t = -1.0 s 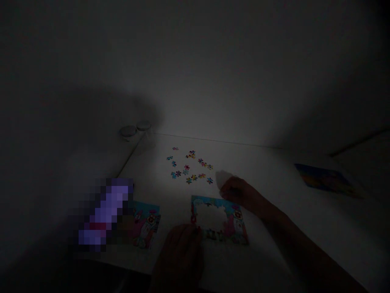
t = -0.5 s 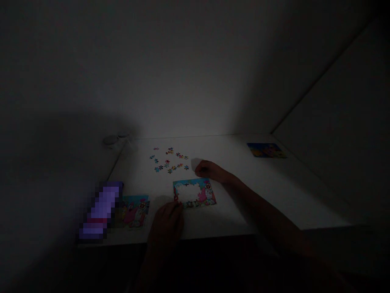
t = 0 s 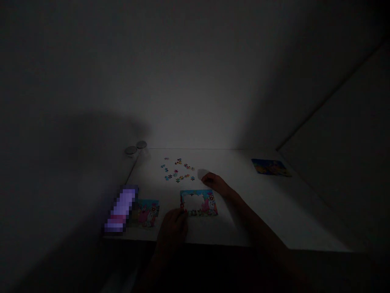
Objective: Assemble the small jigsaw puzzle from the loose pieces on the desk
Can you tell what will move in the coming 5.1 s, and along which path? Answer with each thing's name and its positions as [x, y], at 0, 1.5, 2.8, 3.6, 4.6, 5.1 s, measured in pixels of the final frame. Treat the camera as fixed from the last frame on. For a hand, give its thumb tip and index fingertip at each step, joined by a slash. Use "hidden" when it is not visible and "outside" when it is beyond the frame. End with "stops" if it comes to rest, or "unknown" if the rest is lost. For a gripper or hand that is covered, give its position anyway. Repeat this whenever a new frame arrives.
pink puzzle piece: [175, 171] [175, 171] [187, 172] [192, 174] [201, 199] [201, 200]
left hand: [183, 220]/[188, 213] [182, 218]/[187, 210] [184, 217]/[187, 211] [184, 219]/[187, 212] [206, 223]/[208, 212] [206, 222]/[209, 212]
right hand: [203, 181]/[203, 181] [185, 172]/[180, 170] [188, 171]/[187, 171] [193, 176]/[193, 177] [201, 199]/[200, 200] [202, 200]/[201, 203]

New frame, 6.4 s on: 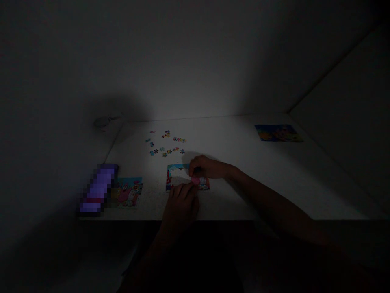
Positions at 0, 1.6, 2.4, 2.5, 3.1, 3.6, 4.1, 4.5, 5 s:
left hand: [195, 198]/[199, 187] [194, 201]/[198, 191] [195, 201]/[198, 192] [195, 201]/[198, 192] [194, 203]/[197, 198] [194, 203]/[197, 196] stops
right hand: [192, 176]/[191, 178] [192, 167]/[192, 166] [192, 163]/[192, 165] [191, 161]/[192, 163] [176, 149]/[176, 145] [175, 150]/[175, 151] [172, 142]/[170, 142] [151, 132]/[153, 131] [150, 133]/[151, 131]

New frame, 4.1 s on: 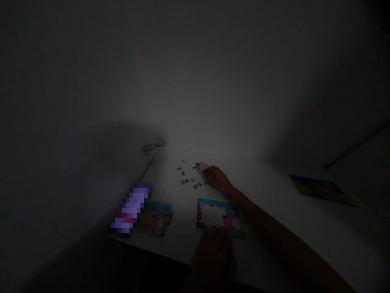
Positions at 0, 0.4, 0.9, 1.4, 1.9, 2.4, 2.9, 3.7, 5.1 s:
pale pink and blue puzzle piece: [183, 161] [182, 160] [182, 159] [186, 164] [203, 166] [230, 201] [224, 206] [224, 206] [226, 213]
right hand: [203, 175]/[200, 174] [183, 160]/[184, 160] [182, 161]/[182, 159] [184, 166]/[186, 164] [204, 171]/[202, 169] [230, 205]/[228, 202] [226, 209]/[223, 209] [229, 211]/[221, 209] [225, 210]/[224, 209]

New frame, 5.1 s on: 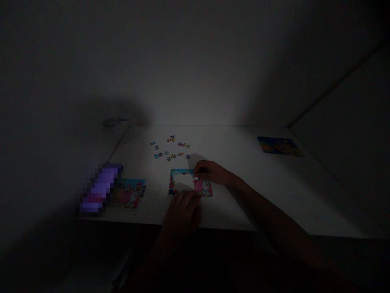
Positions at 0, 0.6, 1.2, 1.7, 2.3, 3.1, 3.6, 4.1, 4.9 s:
left hand: [197, 207]/[202, 198] [197, 207]/[203, 198] [198, 207]/[203, 197] [197, 207]/[202, 198] [197, 207]/[202, 198] [196, 210]/[200, 201] [186, 214]/[193, 202] [180, 208]/[187, 196] [181, 209]/[187, 198]
right hand: [195, 176]/[195, 175] [195, 176]/[195, 176] [195, 176]/[195, 176] [196, 171]/[195, 172] [196, 175]/[197, 173] [197, 175]/[199, 173] [198, 174]/[198, 173] [198, 173]/[199, 174] [187, 147]/[187, 144]

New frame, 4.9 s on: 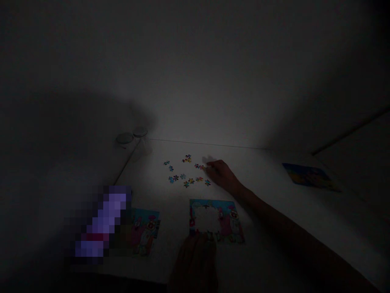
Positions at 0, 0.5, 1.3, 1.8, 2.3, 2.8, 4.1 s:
right hand: [207, 171]/[206, 166] [206, 170]/[202, 170] [201, 181]/[203, 180] [207, 174]/[205, 172] [206, 175]/[203, 171] [204, 177]/[203, 175] [201, 178]/[199, 178]

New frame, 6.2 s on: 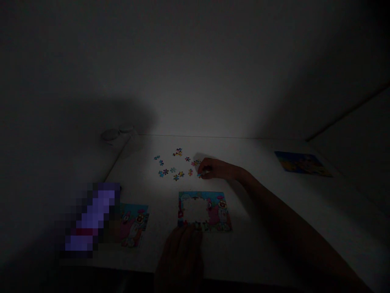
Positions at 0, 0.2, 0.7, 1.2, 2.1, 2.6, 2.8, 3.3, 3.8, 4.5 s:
blue puzzle piece: [200, 175] [198, 177] [194, 179] [186, 180] stops
dark blue multicolored puzzle piece: [179, 150] [179, 150] [179, 150] [179, 150] [178, 150] [188, 152] [189, 151] [189, 154] [206, 173] [206, 173]
right hand: [202, 178]/[200, 175] [201, 179]/[202, 177] [194, 182]/[197, 181] [195, 158]/[192, 157] [178, 153]/[176, 151] [188, 153]/[188, 154] [190, 153]/[188, 151] [189, 156]/[188, 155] [213, 164]/[209, 163] [210, 174]/[203, 170]

